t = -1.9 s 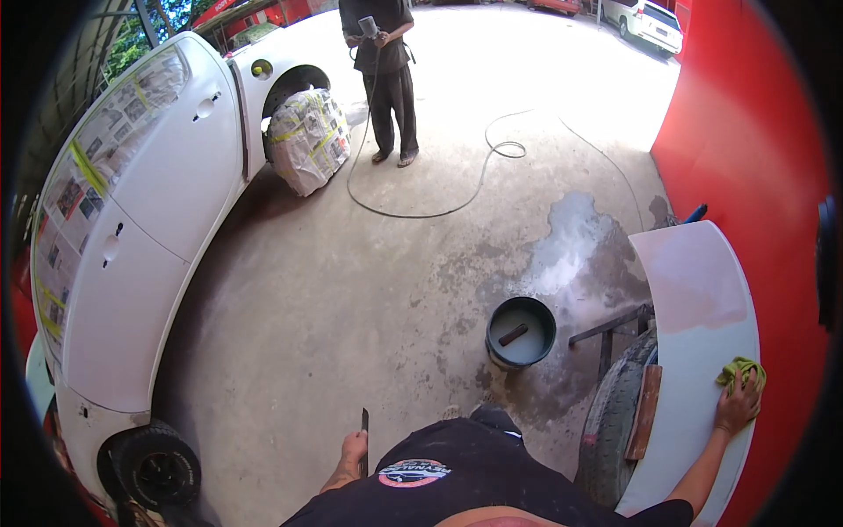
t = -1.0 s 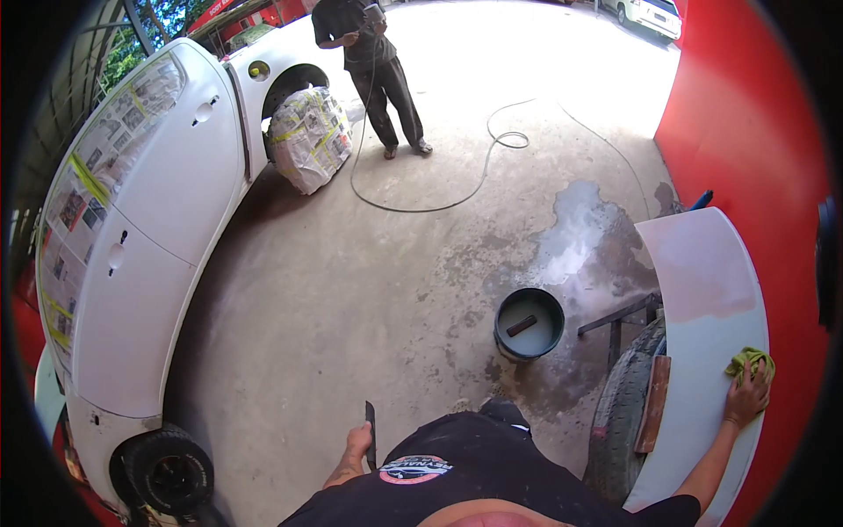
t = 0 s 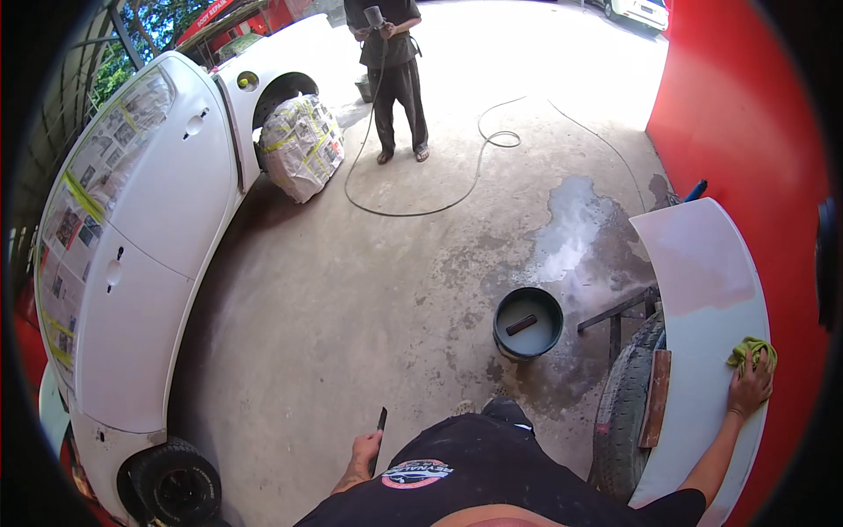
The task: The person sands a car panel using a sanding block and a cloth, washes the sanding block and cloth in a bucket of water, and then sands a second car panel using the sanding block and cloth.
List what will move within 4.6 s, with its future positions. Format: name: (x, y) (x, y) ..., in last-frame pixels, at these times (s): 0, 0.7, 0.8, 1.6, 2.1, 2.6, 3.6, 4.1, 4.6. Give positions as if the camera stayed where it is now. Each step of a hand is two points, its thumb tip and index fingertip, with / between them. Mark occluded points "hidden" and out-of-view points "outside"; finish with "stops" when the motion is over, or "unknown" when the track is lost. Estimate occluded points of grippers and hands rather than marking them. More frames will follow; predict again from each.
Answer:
left hand: (381, 431)/(376, 439) (380, 432)/(375, 433) (380, 431)/(374, 432) (376, 435)/(366, 430) (376, 433)/(367, 429) (375, 434)/(365, 430) stops

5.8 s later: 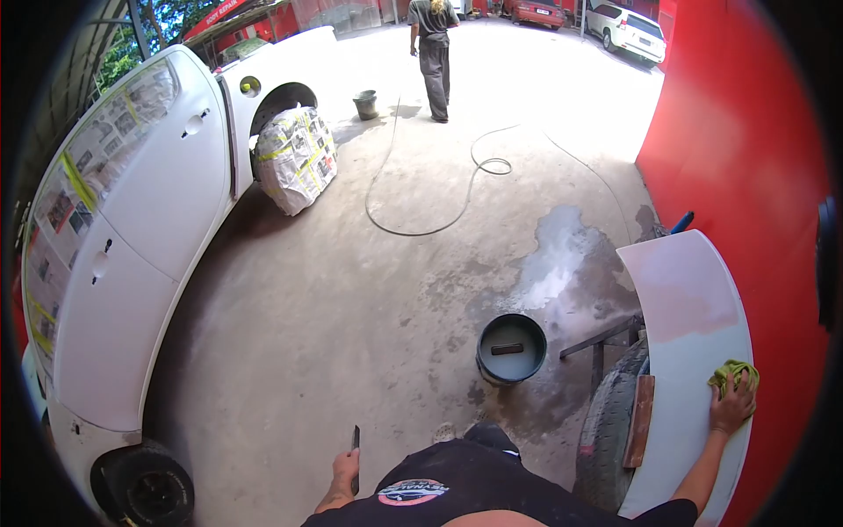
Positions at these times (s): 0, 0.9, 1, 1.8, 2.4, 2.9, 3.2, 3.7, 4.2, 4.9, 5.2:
long dark sanding block with sandpaper: (356, 457) (384, 431) (384, 436) (372, 503) (394, 491) (392, 486) (390, 492) (396, 477) (444, 399) (554, 318) (638, 290)
yellow-green cloth: (734, 377) (734, 381) (734, 383) (728, 366) (732, 356) (733, 356) (731, 358) (731, 356) (721, 333) (694, 267) (720, 300)
left hand: (357, 448)/(353, 456) (388, 439)/(378, 424) (389, 445)/(375, 430) (380, 512)/(365, 500) (402, 499)/(386, 487) (401, 495)/(384, 482) (399, 500)/(381, 490) (404, 483)/(386, 475) (452, 404)/(438, 400) (557, 308)/(552, 309) (644, 286)/(634, 280)
right hand: (722, 389)/(737, 374) (714, 391)/(731, 377) (709, 390)/(729, 377) (721, 379)/(723, 369) (725, 371)/(728, 358) (726, 370)/(728, 358) (724, 372)/(726, 360) (725, 371)/(727, 359) (707, 349)/(715, 334) (681, 272)/(683, 262) (710, 311)/(711, 300)

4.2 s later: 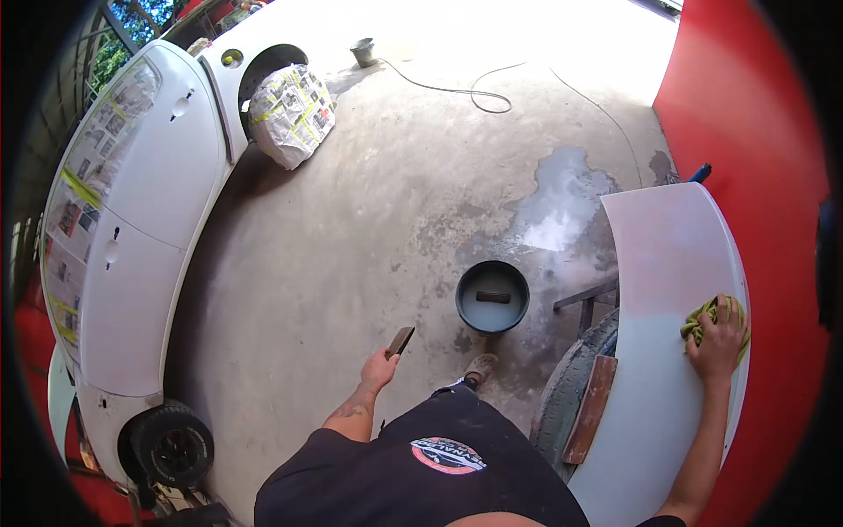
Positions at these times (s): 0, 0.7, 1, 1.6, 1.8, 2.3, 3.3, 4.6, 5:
long dark sanding block with sandpaper: (393, 350) (505, 272) (614, 247) (655, 257) (656, 256) (658, 256) (693, 268) (659, 262) (652, 278)
yellow-green cloth: (713, 324) (691, 227) (718, 278) (730, 286) (723, 251) (718, 248) (744, 296) stops
left hand: (398, 356)/(388, 351) (508, 261)/(506, 261) (620, 243)/(611, 234) (665, 261)/(657, 237) (663, 260)/(658, 238) (664, 261)/(657, 234) (696, 283)/(698, 249) (656, 280)/(660, 250) (639, 296)/(650, 269)
right hand: (691, 341)/(705, 324) (673, 230)/(677, 218) (703, 290)/(706, 276) (716, 291)/(720, 282) (709, 255)/(711, 245) (706, 251)/(711, 239) (737, 298)/(745, 293) stops

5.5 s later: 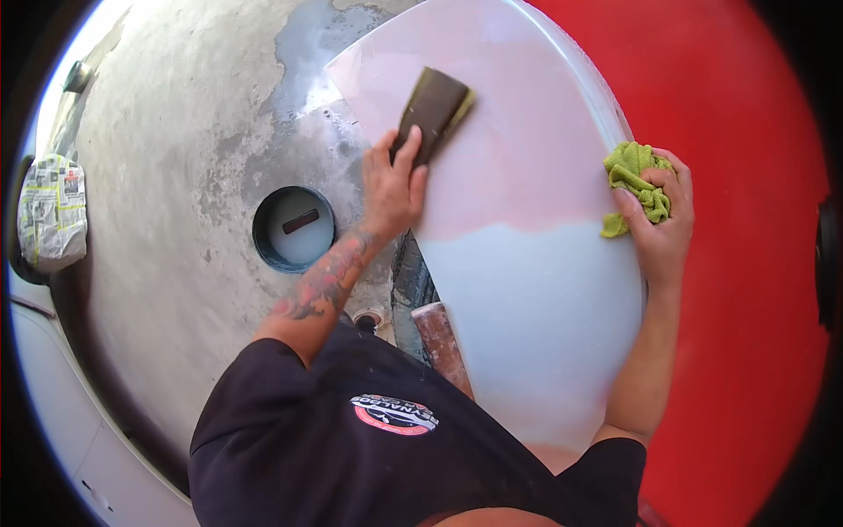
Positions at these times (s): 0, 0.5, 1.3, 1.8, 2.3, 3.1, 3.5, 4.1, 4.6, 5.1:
long dark sanding block with sandpaper: (421, 136) (371, 98) (417, 173) (386, 150) (390, 135) (470, 168) (492, 147) (526, 108) (503, 57) (584, 107)
yellow-green cloth: (639, 183) (639, 184) (639, 183) (639, 183) (641, 183) (605, 136) (653, 221) (658, 248) (659, 242) (657, 241)
left hand: (421, 169)/(416, 130) (383, 109)/(362, 82) (421, 199)/(407, 156) (398, 169)/(379, 133) (402, 152)/(381, 113) (477, 200)/(467, 148) (507, 149)/(481, 100) (556, 97)/(519, 53) (537, 35)/(499, 10) (607, 122)/(590, 64)
right hand: (621, 191)/(639, 183) (622, 192)/(640, 185) (626, 192)/(642, 185) (625, 192)/(642, 183) (625, 191)/(641, 184) (583, 139)/(594, 127) (638, 220)/(650, 205) (646, 255)/(657, 234) (646, 252)/(656, 230) (644, 246)/(656, 234)

